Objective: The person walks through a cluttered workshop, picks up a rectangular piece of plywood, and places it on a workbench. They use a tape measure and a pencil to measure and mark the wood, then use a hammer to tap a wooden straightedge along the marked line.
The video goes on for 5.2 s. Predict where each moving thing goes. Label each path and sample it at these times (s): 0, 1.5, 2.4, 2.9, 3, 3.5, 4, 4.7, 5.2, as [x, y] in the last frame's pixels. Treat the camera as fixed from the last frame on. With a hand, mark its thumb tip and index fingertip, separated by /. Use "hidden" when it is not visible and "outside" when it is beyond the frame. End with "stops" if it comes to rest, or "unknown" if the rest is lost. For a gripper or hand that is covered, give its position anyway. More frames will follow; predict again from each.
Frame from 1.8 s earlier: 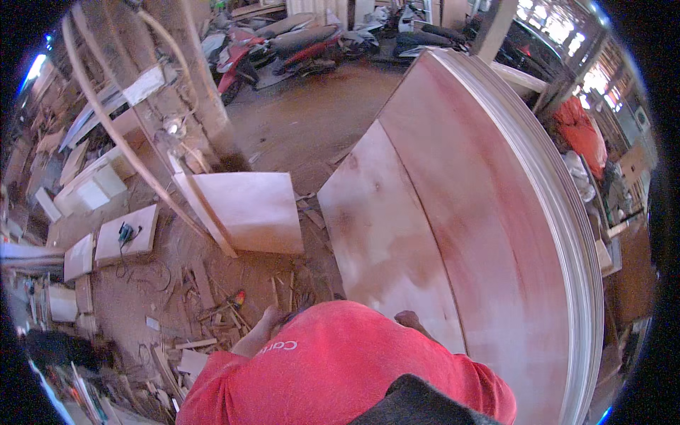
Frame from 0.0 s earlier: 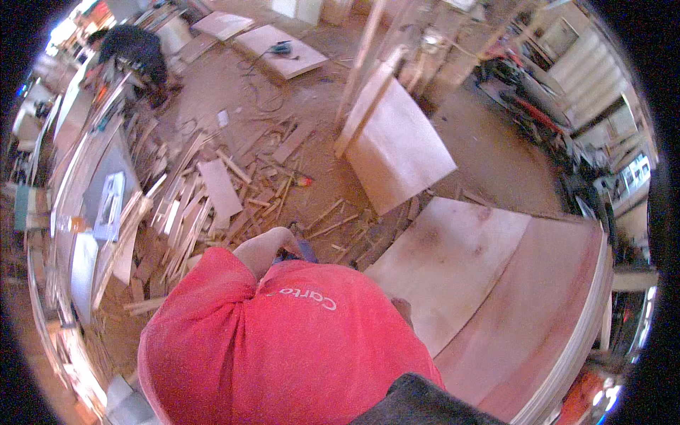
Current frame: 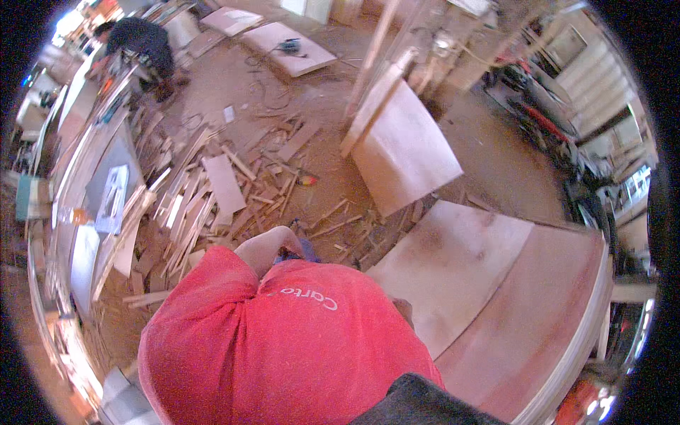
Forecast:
left hand: [306, 262]/[298, 264] [244, 242]/[245, 248] [293, 234]/[291, 241] [273, 218]/[270, 227] [282, 225]/[279, 233] [295, 245]/[297, 246] [301, 301]/[303, 303] [287, 305]/[293, 307] [195, 340]/[218, 341]
right hand: [390, 307]/[392, 308] [347, 164]/[352, 167] [342, 150]/[343, 150] [341, 143]/[345, 144] [339, 144]/[343, 145] [321, 141]/[322, 143] [294, 177]/[295, 175] [223, 219]/[228, 218] [154, 277]/[156, 276]

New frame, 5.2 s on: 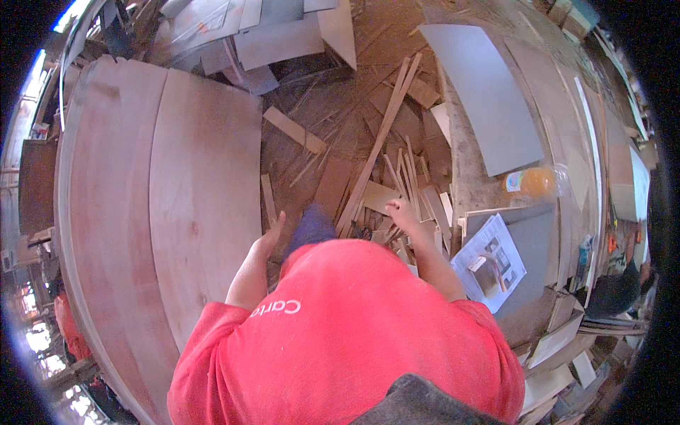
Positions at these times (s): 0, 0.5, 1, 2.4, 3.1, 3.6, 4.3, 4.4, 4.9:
left hand: [284, 216]/[276, 224] [297, 168]/[288, 174] [314, 72]/[312, 77] [380, 27]/[381, 30] outside/[368, 2] outside outside outside outside
right hand: [387, 208]/[388, 205] [402, 141]/[404, 140] [439, 54]/[446, 49] [473, 50]/[489, 62] [471, 48]/[487, 61] [490, 24]/[502, 33] outside outside outside

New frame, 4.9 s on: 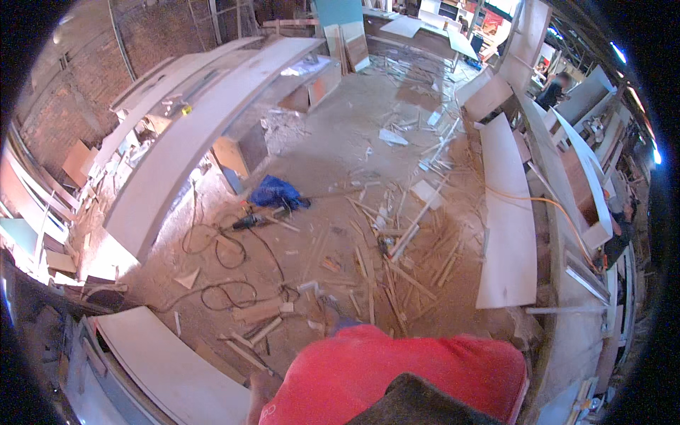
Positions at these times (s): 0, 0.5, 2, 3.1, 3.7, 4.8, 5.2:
left hand: [270, 375]/[273, 375] [271, 341]/[275, 341] [182, 361]/[186, 364] [112, 295]/[114, 299] [94, 261]/[94, 265] [96, 216]/[97, 220] [91, 212]/[92, 217]
right hand: [405, 342]/[405, 343] [352, 238]/[354, 239] [138, 198]/[137, 185] [147, 191]/[152, 187] [87, 206]/[87, 204] [151, 127]/[153, 128] [178, 100]/[185, 101]

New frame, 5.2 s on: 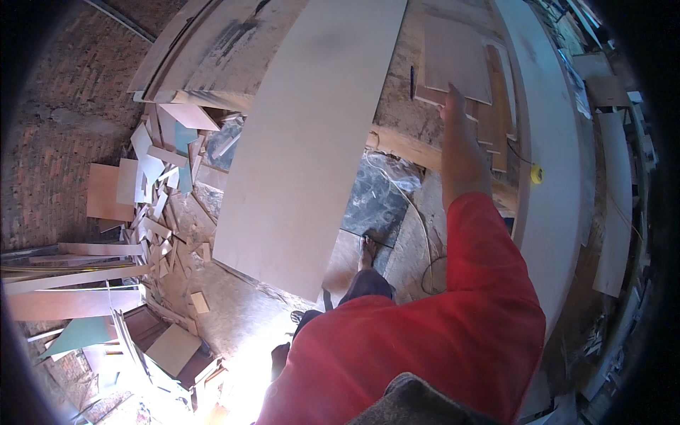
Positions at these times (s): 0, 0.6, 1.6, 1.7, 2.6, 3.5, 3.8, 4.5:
small rectangular plywood piece: [457, 60] [464, 49] [269, 253] [266, 252] [264, 251] [241, 274] [255, 287] [254, 313]
left hand: [288, 342]/[289, 343] [263, 320]/[266, 323] [235, 220]/[228, 214] [233, 220]/[228, 212] [229, 228]/[229, 222] [190, 241]/[199, 237] [198, 260]/[207, 254] [213, 260]/[215, 259]
right hand: [446, 84]/[450, 85] [460, 72]/[460, 68] [331, 277]/[342, 272] [328, 277]/[339, 271] [331, 282]/[339, 278] [348, 293]/[345, 282] [371, 292]/[370, 281] [333, 300]/[335, 299]

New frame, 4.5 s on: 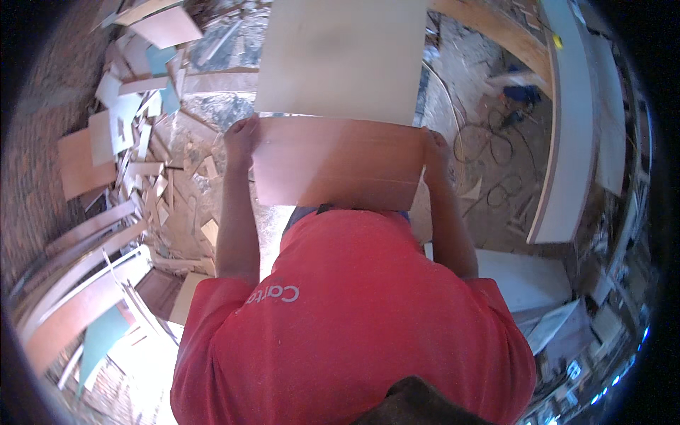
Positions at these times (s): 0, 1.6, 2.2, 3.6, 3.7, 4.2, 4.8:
small rectangular plywood piece: [338, 163] [326, 161] [327, 160] [135, 101] [125, 104] [115, 101] outside
left hand: [254, 119]/[255, 121] [256, 111]/[256, 109] [259, 111]/[259, 110] [115, 178]/[116, 170] [110, 178]/[112, 170] [115, 168]/[116, 159] [129, 94]/[136, 93]
right hand: [423, 133]/[420, 136] [408, 133]/[413, 133] [411, 133]/[413, 135] [271, 73]/[281, 65] [211, 108]/[217, 98] [129, 131]/[133, 119] outside

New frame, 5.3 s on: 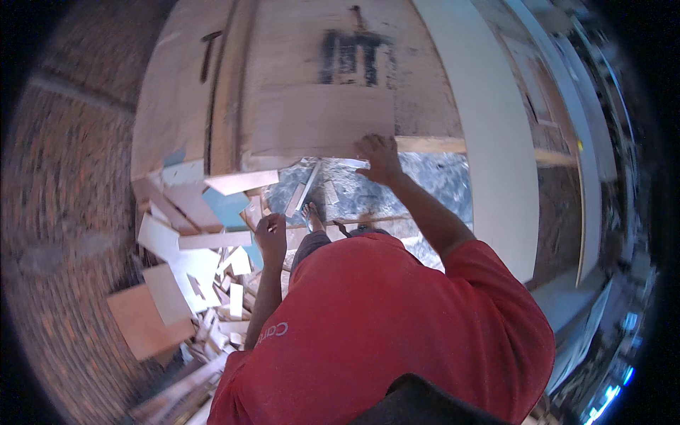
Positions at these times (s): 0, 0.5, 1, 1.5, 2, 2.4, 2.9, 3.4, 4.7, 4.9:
dark pencil: hidden hidden [533, 105] [533, 105] [533, 105] [521, 104] [534, 129] [502, 295] hidden hidden
left hand: [281, 216]/[279, 217] [345, 173]/[342, 170] [393, 170]/[390, 170] [407, 160]/[404, 159] [377, 141]/[372, 134] [356, 221]/[346, 217] [364, 225]/[356, 228] [322, 239]/[313, 239] [509, 255]/[516, 237] [518, 245]/[524, 228]
right hand: [362, 166]/[359, 144] [451, 227]/[474, 214] [483, 236]/[495, 220] [484, 228]/[495, 218] [525, 126]/[529, 126] [517, 108]/[521, 111] [529, 134]/[535, 136] [495, 302]/[496, 304] [437, 376]/[433, 376] [482, 357]/[478, 358]

